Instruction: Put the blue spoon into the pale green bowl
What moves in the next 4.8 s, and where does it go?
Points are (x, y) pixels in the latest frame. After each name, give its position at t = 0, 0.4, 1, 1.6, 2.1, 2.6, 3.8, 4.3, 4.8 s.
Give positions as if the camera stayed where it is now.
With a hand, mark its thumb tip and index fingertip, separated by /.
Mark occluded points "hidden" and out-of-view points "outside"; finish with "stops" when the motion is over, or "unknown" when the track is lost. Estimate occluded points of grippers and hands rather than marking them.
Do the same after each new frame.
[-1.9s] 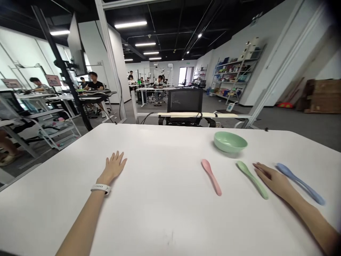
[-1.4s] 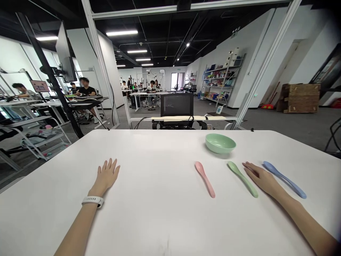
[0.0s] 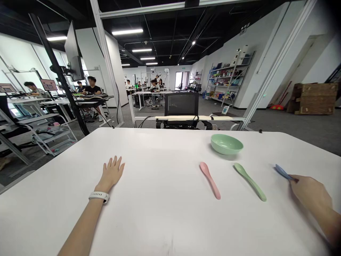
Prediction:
blue plastic spoon: (290, 178) (261, 148) (229, 146) (234, 148) (234, 148) (230, 147) (286, 180) stops
right hand: (287, 178)/(280, 180) (260, 149)/(256, 149) (233, 142)/(229, 144) (262, 170)/(254, 169) (260, 153)/(254, 151) (231, 146)/(233, 150) (286, 157)/(276, 146) unknown

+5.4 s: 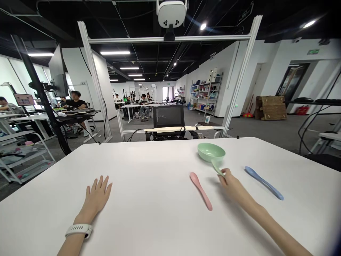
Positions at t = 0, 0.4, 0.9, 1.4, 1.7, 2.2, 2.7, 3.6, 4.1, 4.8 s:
green plastic spoon: (220, 173) (213, 183) (235, 182) (204, 185) (203, 186) (204, 189) (204, 189) (202, 186) stops
pink plastic spoon: (201, 190) (209, 181) (235, 187) (235, 185) (235, 185) (235, 185) (230, 183) stops
right hand: (219, 175)/(218, 177) (210, 182)/(214, 188) (229, 180)/(234, 187) (200, 181)/(206, 190) (196, 181)/(205, 192) (207, 178)/(210, 183) (221, 171)/(229, 187) (202, 187)/(201, 190) (200, 188)/(203, 192) (220, 174)/(229, 188)

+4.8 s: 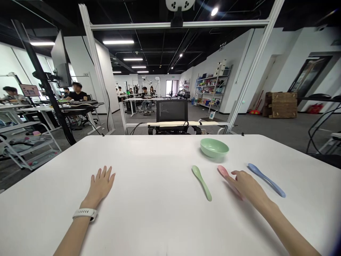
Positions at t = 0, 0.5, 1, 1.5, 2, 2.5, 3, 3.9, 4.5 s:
right hand: (222, 169)/(229, 183) (222, 172)/(231, 184) (223, 170)/(230, 184) (225, 170)/(232, 184) (271, 169)/(271, 169) (238, 168)/(231, 164) (234, 170)/(227, 167) stops

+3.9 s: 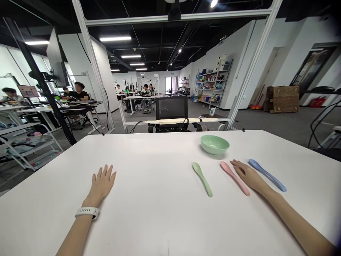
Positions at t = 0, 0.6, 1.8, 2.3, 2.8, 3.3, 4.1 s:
blue plastic spoon: (267, 174) (267, 174) (265, 173) (267, 160) (218, 145) (222, 147) (222, 147)
right hand: (234, 166)/(228, 163) (234, 166)/(228, 164) (262, 166)/(261, 169) (260, 155)/(259, 162) (219, 144)/(216, 145) (236, 146)/(232, 143) (243, 152)/(237, 151)

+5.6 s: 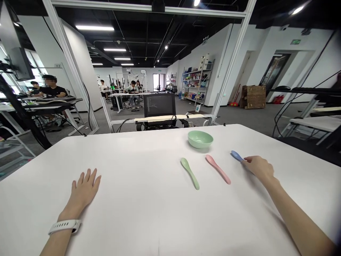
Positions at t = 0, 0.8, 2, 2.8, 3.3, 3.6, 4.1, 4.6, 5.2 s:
green plastic spoon: (190, 173) (190, 173) (223, 171) (222, 171) (222, 169) stops
pink plastic spoon: (218, 169) (206, 161) (220, 166) (222, 164) (192, 171) (193, 172) stops
right hand: (244, 160)/(241, 162) (203, 163)/(207, 168) (222, 172)/(224, 170) (217, 165)/(223, 165) (193, 171)/(197, 176) (192, 171)/(195, 176) (194, 174)/(195, 177) (194, 175)/(194, 180) (218, 163)/(222, 165)

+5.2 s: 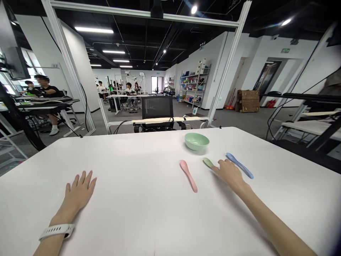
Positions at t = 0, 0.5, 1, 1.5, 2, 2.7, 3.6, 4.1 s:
right hand: (214, 165)/(217, 167) (217, 168)/(216, 171) (217, 167)/(217, 170) (215, 165)/(216, 167) (186, 175)/(191, 180) (188, 169)/(190, 173) (215, 161)/(210, 158) (214, 161)/(209, 159)

